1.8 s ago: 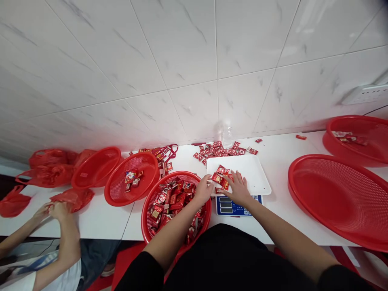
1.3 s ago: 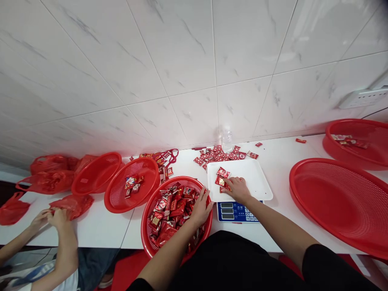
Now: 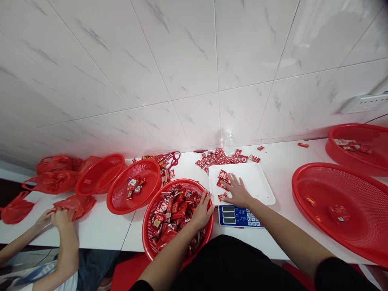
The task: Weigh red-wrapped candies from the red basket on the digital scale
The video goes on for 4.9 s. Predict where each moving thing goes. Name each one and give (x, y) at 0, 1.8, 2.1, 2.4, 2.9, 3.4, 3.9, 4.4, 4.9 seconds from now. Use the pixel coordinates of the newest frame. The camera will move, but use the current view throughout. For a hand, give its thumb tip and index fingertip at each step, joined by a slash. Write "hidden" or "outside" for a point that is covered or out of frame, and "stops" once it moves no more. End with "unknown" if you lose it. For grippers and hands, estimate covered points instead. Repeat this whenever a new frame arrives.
handful of red-wrapped candies: (224, 182) (318, 200) (326, 206) stops
handful of candies with pink packet: hidden hidden hidden hidden (200, 199) (224, 189) (227, 188) (228, 190) (232, 189)
left hand: (213, 206)/(212, 194) (203, 208)/(205, 201) (204, 211)/(203, 201) (209, 214)/(203, 201) (199, 197)/(197, 195) (220, 185)/(217, 181) (218, 174)/(218, 174) (215, 190)/(217, 182) (216, 188)/(213, 187)
right hand: (224, 197)/(223, 181) (308, 198)/(321, 185) unknown

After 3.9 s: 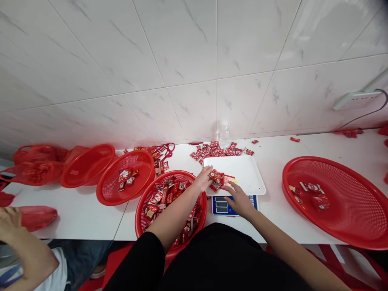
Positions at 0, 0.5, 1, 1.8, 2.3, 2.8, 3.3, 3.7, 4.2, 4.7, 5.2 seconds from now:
handful of candies with pink packet: (221, 180) (221, 182) (225, 181) (210, 188) (203, 198) (208, 197) (209, 196) (208, 197) (198, 203) (175, 204) (92, 162)
left hand: (212, 166)/(212, 166) (209, 182)/(210, 174) (209, 180)/(207, 179) (207, 187)/(208, 185) (202, 196)/(203, 194) (208, 188)/(213, 192) (209, 193)/(209, 191) (206, 196)/(206, 193) (195, 205)/(197, 200) (160, 205)/(166, 204) (81, 173)/(94, 170)
right hand: (227, 197)/(224, 187) (231, 188)/(230, 180) (242, 180)/(239, 180) (221, 189)/(220, 181) (220, 181)/(214, 180) (216, 203)/(208, 191) (231, 185)/(227, 178) (216, 193)/(212, 189) (196, 213)/(193, 204) (194, 215)/(192, 204) (198, 217)/(197, 207)

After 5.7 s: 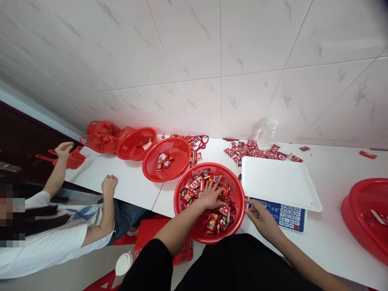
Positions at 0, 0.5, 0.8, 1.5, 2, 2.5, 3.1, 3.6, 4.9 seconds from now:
handful of red candy packets: hidden hidden hidden (232, 180) (277, 186) (288, 181) stops
left hand: (226, 203)/(224, 187) (224, 187)/(222, 184) (231, 195)/(224, 176) (229, 176)/(228, 174) (273, 178)/(267, 177) (236, 176)/(235, 175) (233, 195)/(232, 191) (250, 173)/(246, 174) (232, 173)/(228, 174)
right hand: (247, 210)/(243, 201) (260, 209)/(256, 200) (266, 208)/(261, 200) (270, 206)/(265, 199) (285, 189)/(280, 188) (296, 194)/(298, 190) (289, 199)/(285, 194) (289, 199)/(284, 195) (290, 202)/(284, 197)

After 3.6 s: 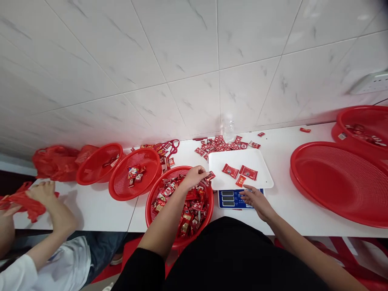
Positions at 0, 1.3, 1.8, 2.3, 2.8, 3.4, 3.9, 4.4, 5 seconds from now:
handful of red candy packets: (241, 174) (241, 174) (236, 172) (232, 166) (237, 160) (303, 164) (310, 177) (317, 191) (317, 191)
red candy with white emblem: hidden (197, 178) (219, 179) (227, 188) (234, 185) (234, 186) (237, 189) (243, 189) (241, 168)
left hand: (210, 174)/(207, 176) (196, 177)/(193, 179) (212, 179)/(207, 181) (216, 190)/(210, 194) (223, 187)/(217, 190) (225, 185)/(220, 187) (229, 187)/(224, 188) (223, 189)/(222, 190) (202, 187)/(201, 186)
right hand: (245, 189)/(244, 186) (247, 191)/(244, 188) (239, 181)/(241, 169) (224, 179)/(222, 169) (233, 163)/(234, 161) (303, 157)/(298, 159) (297, 170)/(303, 163) (242, 188)/(239, 183) (249, 185)/(247, 180)

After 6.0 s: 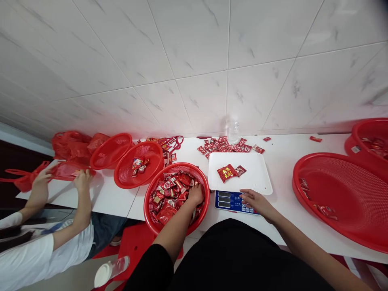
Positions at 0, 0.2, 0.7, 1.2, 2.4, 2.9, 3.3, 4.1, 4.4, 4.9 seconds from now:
small dark red candy: hidden hidden hidden (193, 185) (248, 171) (248, 171) (248, 171) (248, 171) (246, 172) hidden
right hand: (243, 195)/(240, 191) (243, 195)/(240, 191) (243, 195)/(241, 192) (241, 196)/(238, 194) (238, 199)/(236, 195) (242, 198)/(240, 195) (241, 197)/(238, 194) (251, 186)/(249, 180) (243, 184)/(243, 174) (246, 192)/(243, 180)

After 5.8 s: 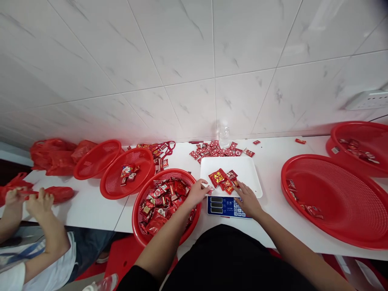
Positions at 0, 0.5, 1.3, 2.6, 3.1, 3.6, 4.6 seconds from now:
small orange-red candy: (229, 189) (229, 189) (229, 189) (229, 189) (229, 189) (224, 190) (210, 191)
small red and white candy: (207, 188) (219, 185) (219, 189) (219, 189) (219, 189) (219, 184) (211, 188)
red plastic mesh basket: (98, 159) (98, 159) (98, 159) (98, 159) (114, 184) (113, 185) (110, 187)
left hand: (210, 186)/(208, 184) (218, 191)/(219, 183) (190, 184)/(188, 180) (120, 209)/(115, 208) (125, 201)/(126, 203) unknown
right hand: (236, 197)/(233, 186) (236, 198)/(232, 186) (237, 202)/(233, 189) (235, 201)/(232, 190) (235, 200)/(232, 189) (222, 187)/(224, 175) (208, 195)/(207, 186)

